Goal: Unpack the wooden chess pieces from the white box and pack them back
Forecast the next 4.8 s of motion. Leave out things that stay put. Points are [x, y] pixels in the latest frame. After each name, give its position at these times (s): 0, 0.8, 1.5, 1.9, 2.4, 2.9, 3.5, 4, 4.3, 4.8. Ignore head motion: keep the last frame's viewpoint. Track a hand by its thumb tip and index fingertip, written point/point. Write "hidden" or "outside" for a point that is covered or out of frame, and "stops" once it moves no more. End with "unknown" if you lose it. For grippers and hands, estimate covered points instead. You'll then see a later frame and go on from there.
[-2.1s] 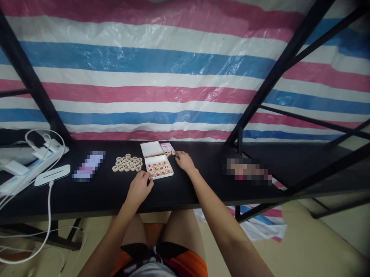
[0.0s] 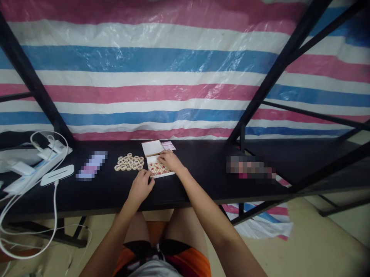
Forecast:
round wooden chess piece, red character: [173, 152] [173, 152] [173, 152] [173, 152] [174, 152] [151, 158] hidden hidden hidden hidden
right hand: [158, 158]/[159, 160] [167, 152]/[167, 151] [163, 152]/[161, 153] [172, 158]/[168, 152] [171, 154]/[171, 153] [150, 159]/[150, 160] [137, 166]/[136, 163] [141, 166]/[139, 165] [142, 166]/[138, 165] [146, 167]/[142, 168]

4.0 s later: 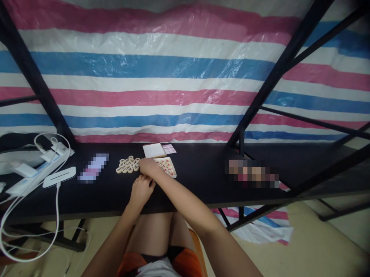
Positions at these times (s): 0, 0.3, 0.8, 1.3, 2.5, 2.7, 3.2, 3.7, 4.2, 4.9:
folded pink and white paper chessboard: [169, 149] [169, 149] [169, 149] [169, 149] [169, 150] [161, 162] [163, 166] stops
round wooden chess piece, black character: [141, 170] [141, 170] [141, 170] [141, 170] [141, 170] [141, 170] [141, 170] [141, 170] [142, 172] [153, 177]
left hand: [151, 181]/[152, 180] [151, 181]/[153, 179] [151, 180]/[153, 179] [152, 180]/[154, 179] [152, 179]/[153, 179] [152, 179]/[153, 179] [152, 179]/[154, 178] [144, 175]/[144, 170] [143, 176]/[142, 173] [156, 179]/[156, 175]
right hand: [142, 168]/[140, 167] [143, 168]/[139, 167] [147, 170]/[143, 171] [143, 169]/[141, 168] [174, 150]/[178, 152] [165, 162]/[167, 164] [169, 165]/[166, 163] [169, 165]/[166, 161] [174, 162]/[170, 162] [157, 173]/[154, 171]

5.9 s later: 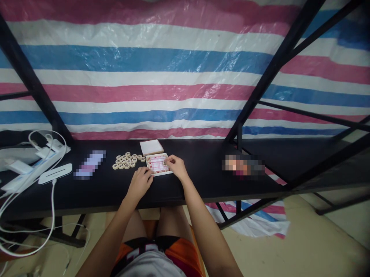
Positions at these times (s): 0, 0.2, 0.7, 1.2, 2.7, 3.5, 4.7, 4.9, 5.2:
round wooden chess piece, black character: hidden hidden hidden hidden [127, 165] hidden [135, 167] stops
left hand: [152, 175]/[154, 174] [151, 175]/[153, 173] [151, 175]/[153, 173] [145, 174]/[148, 167] [142, 171]/[144, 171] [139, 167]/[142, 165] [139, 167]/[138, 163] [138, 168]/[136, 171] [137, 170]/[137, 170]

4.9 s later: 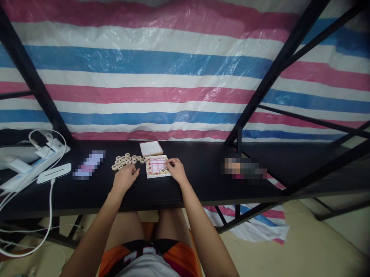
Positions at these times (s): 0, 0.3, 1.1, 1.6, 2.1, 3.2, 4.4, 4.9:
round wooden chess piece, black character: [135, 168] [136, 169] [140, 165] [157, 172] [162, 172] [162, 172] hidden hidden
round wooden chess piece, black character: [121, 167] [121, 167] [121, 167] [121, 167] [121, 167] [128, 167] hidden hidden
left hand: [138, 169]/[135, 172] [136, 171]/[137, 171] [141, 168]/[142, 167] [157, 176]/[158, 173] [145, 170]/[147, 166] [134, 173]/[137, 171] [142, 171]/[144, 170] [119, 173]/[118, 169]
right hand: [168, 163]/[166, 163] [167, 163]/[166, 164] [168, 168]/[165, 164] [168, 166]/[165, 164] [169, 165]/[165, 164] [169, 165]/[166, 166] stops

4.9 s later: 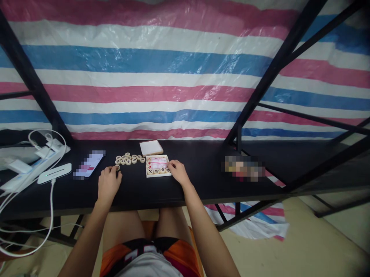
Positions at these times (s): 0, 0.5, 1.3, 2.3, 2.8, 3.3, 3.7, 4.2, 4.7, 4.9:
round wooden chess piece, black character: [117, 168] [142, 168] hidden hidden hidden hidden hidden hidden hidden hidden
round wooden chess piece, black character: [123, 162] [123, 162] [124, 160] [146, 162] [151, 164] hidden hidden hidden hidden hidden
round wooden chess piece, black character: hidden [118, 162] [118, 162] [118, 162] [118, 162] [121, 163] [124, 163] [150, 167] [151, 166] hidden
left hand: [119, 172]/[118, 168] [142, 169]/[143, 168] [129, 164]/[131, 161] [147, 163]/[148, 162] [151, 162]/[151, 164] [127, 162]/[125, 161] [126, 163]/[127, 159] [151, 170]/[152, 163] [150, 170]/[153, 163] [133, 162]/[134, 157]
right hand: [169, 163]/[167, 168] [169, 163]/[167, 168] [169, 163]/[167, 168] [169, 163]/[167, 167] [168, 163]/[168, 168] [169, 163]/[167, 168] [169, 163]/[167, 168] [156, 171]/[151, 165] [158, 167]/[155, 164] [165, 164]/[163, 162]

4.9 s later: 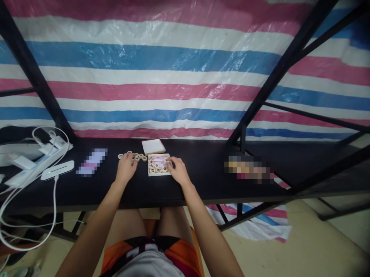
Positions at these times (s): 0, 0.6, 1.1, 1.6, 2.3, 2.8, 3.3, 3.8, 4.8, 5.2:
round wooden chess piece, black character: [131, 162] [133, 163] [155, 168] [172, 159] [167, 164] hidden hidden hidden hidden hidden
round wooden chess piece, black character: hidden hidden [131, 156] [131, 156] [131, 156] [131, 157] [136, 160] [151, 161] hidden hidden
left hand: [135, 160]/[137, 155] [135, 164]/[134, 161] [154, 170]/[155, 168] [140, 161]/[144, 159] [144, 167]/[148, 166] [137, 163]/[141, 159] [139, 164]/[140, 162] [151, 162]/[152, 162] [138, 162]/[140, 157] [136, 162]/[138, 161]
right hand: [168, 163]/[166, 161] [167, 165]/[163, 164] [159, 170]/[153, 164] [172, 162]/[171, 159] [171, 164]/[166, 164] [173, 162]/[168, 162] stops

